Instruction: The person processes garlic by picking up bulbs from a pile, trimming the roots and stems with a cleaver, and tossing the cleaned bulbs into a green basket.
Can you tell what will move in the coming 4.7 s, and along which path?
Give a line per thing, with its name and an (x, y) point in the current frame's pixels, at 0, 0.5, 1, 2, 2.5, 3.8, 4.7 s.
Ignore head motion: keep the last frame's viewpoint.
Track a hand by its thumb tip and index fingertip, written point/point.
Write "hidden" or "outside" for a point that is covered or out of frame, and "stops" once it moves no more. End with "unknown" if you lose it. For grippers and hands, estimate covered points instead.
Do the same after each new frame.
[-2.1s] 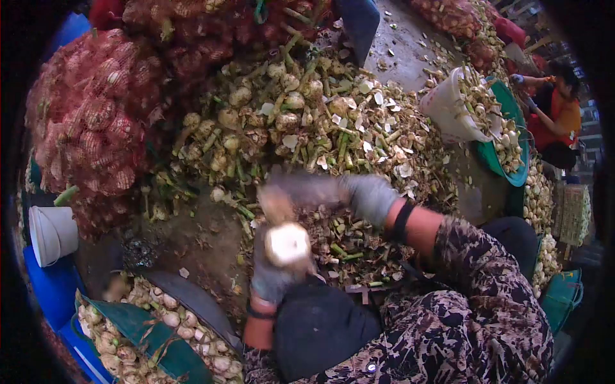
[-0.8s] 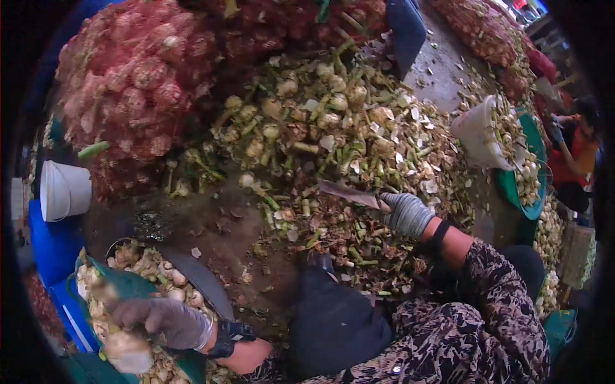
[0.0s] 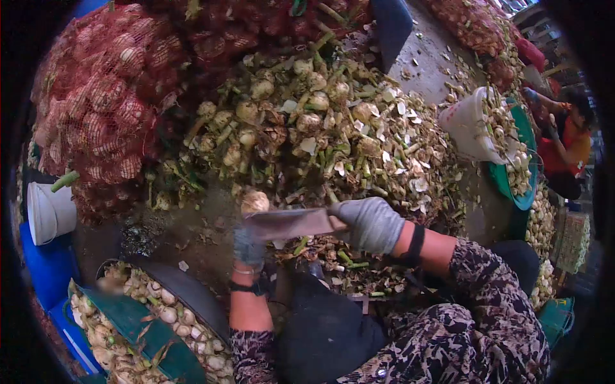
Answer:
steel cleaver: (290, 224) (290, 255) (303, 250) (279, 223) (342, 183) (395, 170) (349, 185)
garlic bulb: (255, 203) (289, 222) (299, 225) (300, 238) (196, 305) hidden hidden
garlic bulb: hidden hidden hidden hidden hidden (346, 153) (341, 166)
left hand: (263, 211)/(255, 197) (304, 248)/(296, 227) (312, 253)/(307, 235) (279, 223)/(281, 211) (157, 293)/(158, 271) (353, 212)/(355, 187) (330, 172)/(340, 163)
right hand: (337, 231)/(337, 213) (352, 247)/(343, 236) (350, 235)/(340, 222) (317, 245)/(315, 215) (367, 205)/(369, 196) (401, 187)/(403, 179) (385, 202)/(388, 193)

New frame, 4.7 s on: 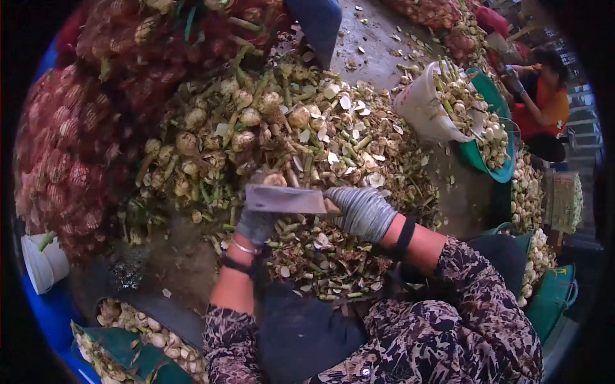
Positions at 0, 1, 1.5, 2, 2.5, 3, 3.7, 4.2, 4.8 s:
steel cleaver: (286, 200) (288, 188) (247, 197) (271, 231) (304, 185) (301, 180) (267, 214) (248, 260) (295, 169)
garlic bulb: (275, 181) (238, 257) (255, 236) (229, 266) hidden hidden hidden hidden hidden
large garlic bulb: hidden hidden hidden (254, 182) (254, 182) (264, 179) (269, 191) (260, 224) (228, 265)
left hand: (266, 189)/(278, 177) (261, 256)/(240, 237) (249, 243)/(241, 216) (218, 265)/(216, 248) (242, 191)/(242, 191) (274, 176)/(263, 168) (267, 209)/(272, 195) (260, 250)/(256, 238) (259, 286)/(241, 252)
right hand: (327, 211)/(331, 200) (320, 208)/(318, 198) (252, 238)/(256, 213) (307, 241)/(314, 229) (328, 211)/(335, 204) (324, 205)/(330, 197) (317, 215)/(310, 201) (306, 252)/(298, 240) (315, 192)/(315, 185)

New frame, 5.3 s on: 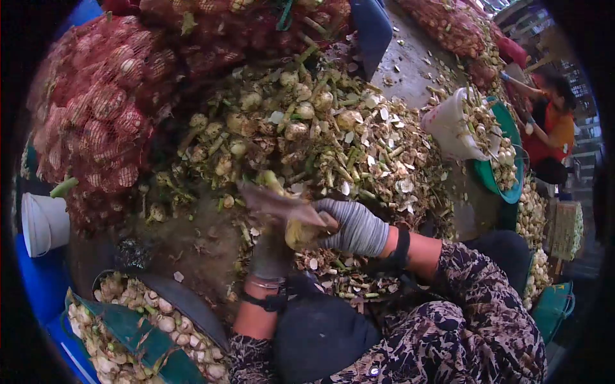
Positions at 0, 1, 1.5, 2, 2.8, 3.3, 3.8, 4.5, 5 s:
steel cleaver: (282, 205) (338, 144) (303, 225) (308, 247) (374, 169) (387, 157) (369, 169) (313, 230) (300, 245)
large garlic bulb: (301, 233) (306, 216) (299, 204) (305, 218) outside hidden hidden hidden hidden
garlic bulb: hidden hidden hidden hidden hidden hidden (296, 193) (309, 209) (296, 224)
left hand: (283, 223)/(284, 204) (301, 232)/(292, 199) (304, 235)/(297, 212) (303, 242)/(302, 224) (131, 347)/(105, 312) (343, 217)/(343, 198) (304, 200)/(294, 184) (304, 216)/(314, 207) (305, 247)/(306, 227)
right hand: (314, 238)/(311, 207) (334, 197)/(330, 195) (358, 222)/(349, 206) (365, 231)/(356, 224) (396, 195)/(396, 188) (400, 182)/(404, 178) (390, 192)/(392, 186) (361, 229)/(356, 219) (351, 236)/(342, 225)

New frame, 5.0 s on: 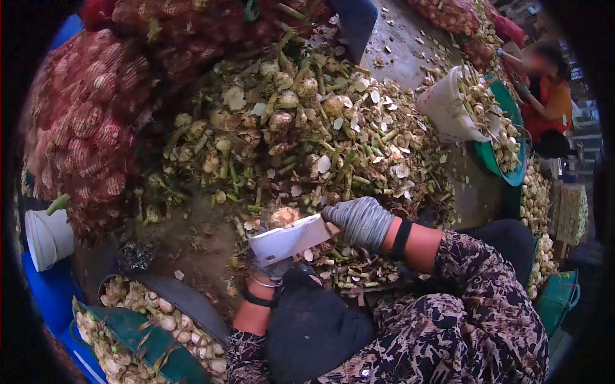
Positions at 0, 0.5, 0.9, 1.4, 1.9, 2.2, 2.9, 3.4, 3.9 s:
steel cleaver: (289, 239) (296, 172) (271, 206) (342, 196) (358, 209) (360, 191) (354, 192) (353, 162) (338, 179)
garlic bulb: (284, 218) (280, 228) (295, 232) (239, 258) (273, 273) (246, 278) hidden hidden hidden
garlic bulb: hidden hidden hidden hidden hidden hidden hidden (306, 163) (304, 203)
left hand: (294, 241)/(295, 221) (301, 241)/(279, 216) (285, 224)/(284, 209) (251, 266)/(246, 254) (282, 279)/(264, 269) (260, 285)/(241, 271) (199, 323)/(181, 303) (316, 167)/(307, 156) (317, 212)/(310, 202)
right hand: (342, 228)/(332, 216) (318, 205)/(318, 201) (301, 237)/(301, 208) (365, 214)/(369, 204) (383, 226)/(377, 216) (373, 213)/(365, 202) (382, 217)/(385, 203) (374, 187)/(379, 176) (365, 193)/(367, 181)

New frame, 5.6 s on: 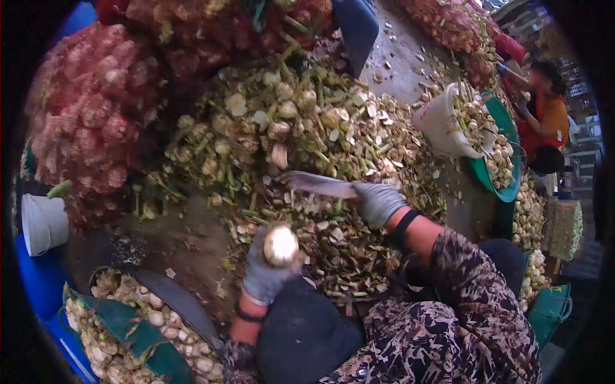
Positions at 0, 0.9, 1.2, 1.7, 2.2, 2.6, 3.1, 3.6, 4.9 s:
steel cleaver: (320, 184) (339, 167) (315, 182) (303, 202) (299, 159) (288, 196) (279, 244) (331, 183) (359, 165)
garlic bulb with long stem: (279, 132) (273, 123) (257, 185) (282, 223) (283, 223) (274, 216) (280, 222) (282, 250) hidden
left hand: (294, 251)/(267, 224) (279, 132)/(280, 119) (241, 185)/(253, 168) (253, 208)/(274, 194) (287, 240)/(279, 202) (270, 219)/(275, 208) (268, 241)/(276, 230) (291, 248)/(287, 230) (336, 173)/(338, 169)
right hand: (356, 206)/(354, 195) (364, 191)/(365, 184) (343, 201)/(341, 191) (329, 221)/(331, 209) (299, 197)/(305, 209) (314, 222)/(321, 213) (332, 242)/(327, 229) (359, 204)/(358, 194) (383, 193)/(381, 175)

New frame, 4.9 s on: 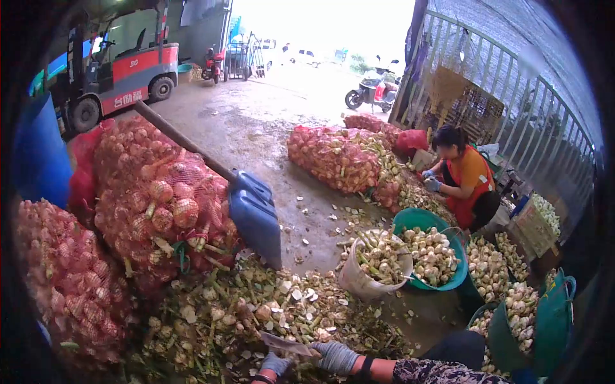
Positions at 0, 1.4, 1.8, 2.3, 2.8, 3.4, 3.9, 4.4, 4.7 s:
steel cleaver: (287, 345) outside (275, 361) (248, 382) (273, 362) (253, 358) outside (287, 363) (278, 373)
left hand: (285, 348)/(287, 343) outside outside outside/(240, 381) outside outside/(248, 382) outside outside outside
right hand: (313, 358)/(309, 345) outside (291, 373)/(293, 366) outside/(248, 380) (290, 378)/(294, 368) (259, 381)/outside outside (313, 369)/(314, 362) (305, 379)/(306, 373)

